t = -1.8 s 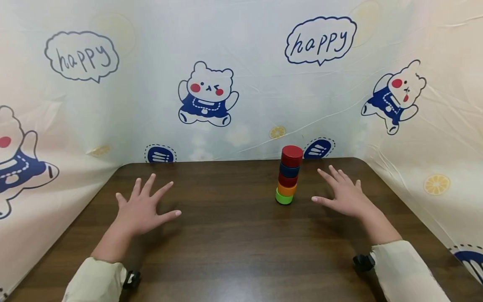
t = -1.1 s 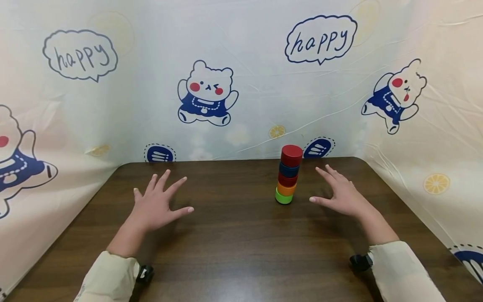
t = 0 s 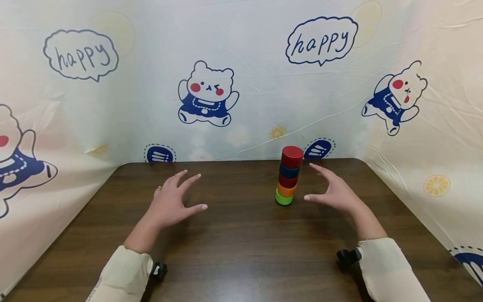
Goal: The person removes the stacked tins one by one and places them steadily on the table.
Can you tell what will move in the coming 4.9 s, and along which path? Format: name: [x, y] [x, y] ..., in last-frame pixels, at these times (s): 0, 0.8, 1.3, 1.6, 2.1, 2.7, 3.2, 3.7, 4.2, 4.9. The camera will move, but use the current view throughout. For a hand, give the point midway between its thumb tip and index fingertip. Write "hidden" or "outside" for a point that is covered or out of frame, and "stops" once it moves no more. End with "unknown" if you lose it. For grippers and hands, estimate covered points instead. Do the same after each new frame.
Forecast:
left hand: [195, 190] [206, 187] [213, 185] [220, 185] [230, 182] [241, 176] [251, 174] [260, 168] [269, 163] [279, 154]
right hand: [300, 180] [295, 174] [292, 174] [289, 173] [288, 173] [287, 174] [285, 175] stops

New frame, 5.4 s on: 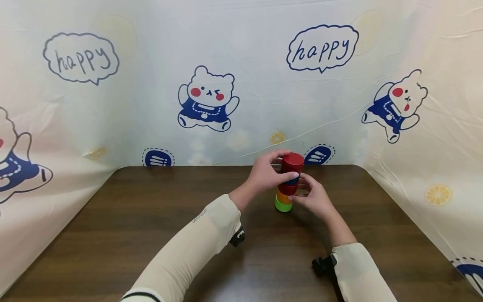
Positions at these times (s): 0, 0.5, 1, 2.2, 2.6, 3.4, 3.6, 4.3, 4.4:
red round tin: [293, 163] [293, 162] [289, 161] [275, 160] [269, 164] [259, 168] [258, 170] [257, 177] [257, 178]
left hand: [287, 163] [286, 161] [283, 160] [268, 160] [262, 163] [252, 169] [250, 171] [249, 179] [248, 180]

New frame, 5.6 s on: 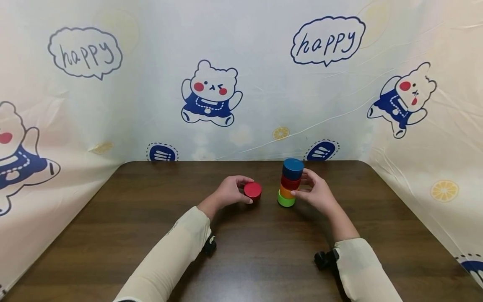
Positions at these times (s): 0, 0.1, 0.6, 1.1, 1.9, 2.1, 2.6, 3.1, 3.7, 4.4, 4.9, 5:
left hand: [246, 192] [246, 193] [243, 195] [243, 194] [246, 185] [247, 184] [254, 180] [262, 178] [276, 170] [287, 165] stops

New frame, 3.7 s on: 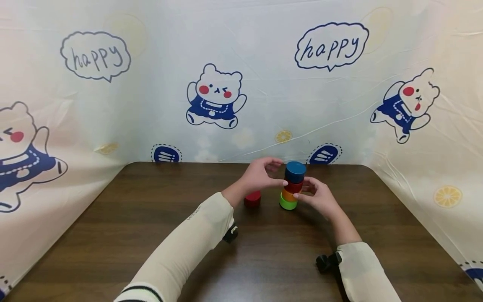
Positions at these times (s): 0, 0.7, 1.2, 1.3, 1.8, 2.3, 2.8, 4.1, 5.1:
blue round tin: [295, 172] [295, 172] [296, 171] [296, 171] [292, 171] [286, 171] [279, 171] [256, 179] [235, 182]
left hand: [279, 172] [290, 167] [290, 168] [290, 168] [287, 168] [280, 169] [273, 169] [248, 176] [226, 179]

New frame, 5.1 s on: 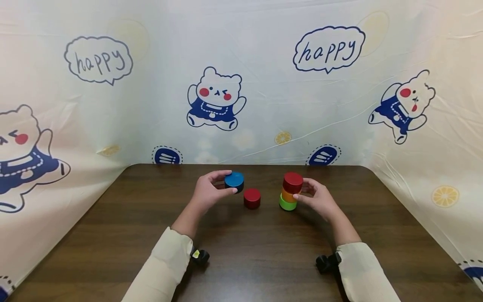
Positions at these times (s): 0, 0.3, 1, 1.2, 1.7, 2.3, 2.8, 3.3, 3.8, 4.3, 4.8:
blue round tin: [235, 182] [230, 182] [227, 189] [227, 192] [228, 198] stops
left hand: [226, 180] [222, 181] [220, 189] [219, 192] [220, 197] [221, 190] [225, 188] [234, 190] [244, 194] [257, 191] [266, 187]

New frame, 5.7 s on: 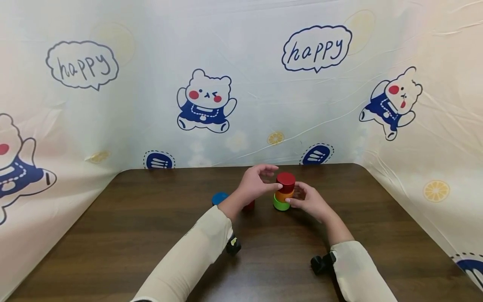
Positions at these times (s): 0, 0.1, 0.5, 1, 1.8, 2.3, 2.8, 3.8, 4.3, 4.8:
red round tin: [286, 182] [286, 182] [286, 182] [285, 182] [282, 183] [280, 184] [276, 183] [270, 185] [266, 186] [259, 186]
left hand: [274, 177] [275, 177] [278, 179] [280, 181] [277, 182] [275, 184] [270, 183] [264, 185] [259, 186] [253, 186]

